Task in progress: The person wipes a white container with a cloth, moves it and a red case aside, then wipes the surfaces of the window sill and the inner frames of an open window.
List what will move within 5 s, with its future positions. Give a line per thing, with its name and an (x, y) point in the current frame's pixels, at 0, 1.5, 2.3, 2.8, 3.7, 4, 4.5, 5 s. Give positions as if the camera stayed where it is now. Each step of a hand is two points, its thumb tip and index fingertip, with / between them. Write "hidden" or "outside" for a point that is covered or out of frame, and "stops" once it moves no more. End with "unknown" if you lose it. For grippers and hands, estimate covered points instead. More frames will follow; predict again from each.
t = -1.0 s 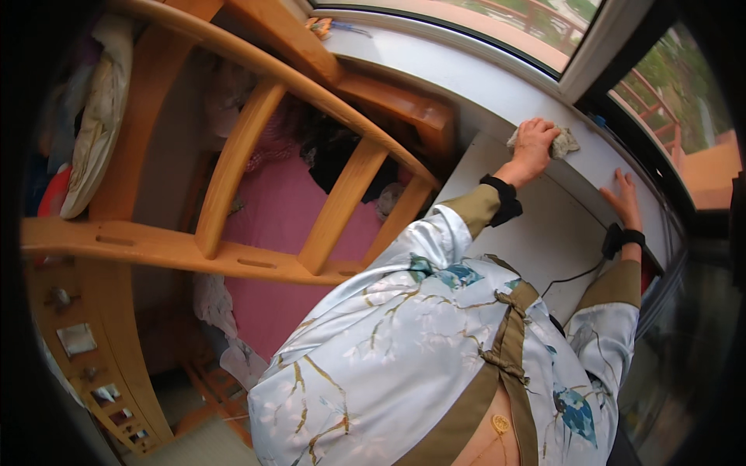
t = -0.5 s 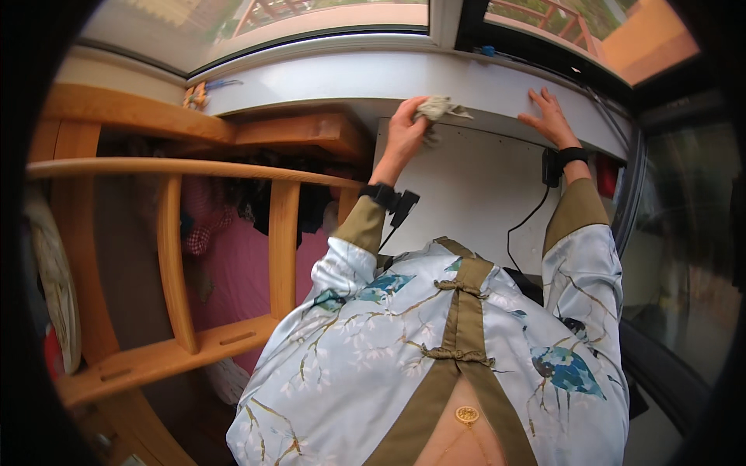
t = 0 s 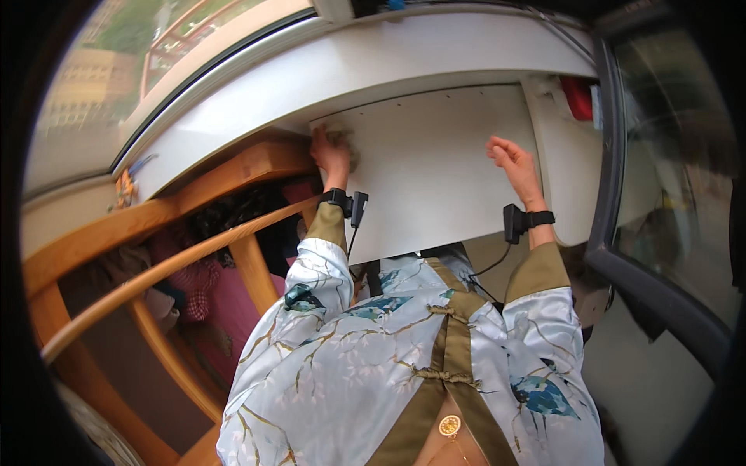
crumpled off-white cloth: (342, 148) (431, 118) (514, 143) (482, 180) (473, 171) (402, 164) (478, 189) (467, 209)
left hand: (340, 136)/(325, 126) (432, 121)/(428, 103) (511, 146)/(521, 137) (475, 175)/(487, 174) (470, 164)/(483, 161) (399, 155)/(401, 143) (469, 193)/(481, 185) (459, 195)/(463, 187)
right hand: (497, 149)/(493, 140) (509, 227)/(506, 218) (494, 235)/(491, 229) (499, 226)/(500, 218) (510, 224)/(511, 212) (502, 226)/(487, 230) (488, 228)/(469, 231) (479, 229)/(467, 231)

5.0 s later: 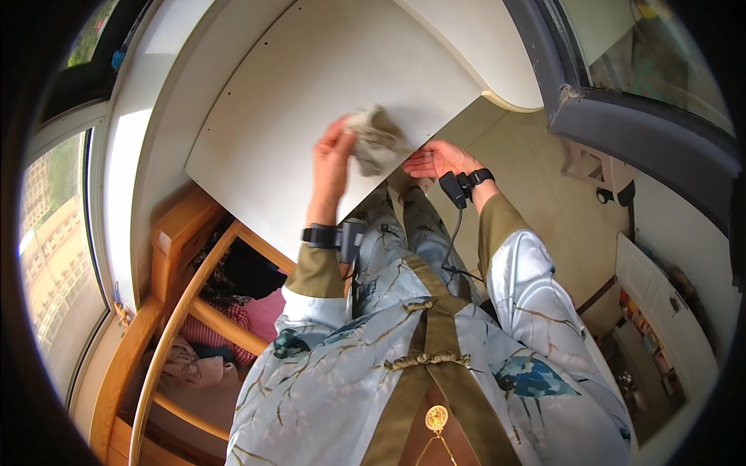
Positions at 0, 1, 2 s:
crumpled off-white cloth: (375, 140) (338, 122) (282, 147)
left hand: (353, 132)/(356, 117) (330, 124)/(338, 110) (280, 145)/(286, 137)
right hand: (420, 147)/(408, 156) (447, 130)/(441, 137) (450, 128)/(452, 136)

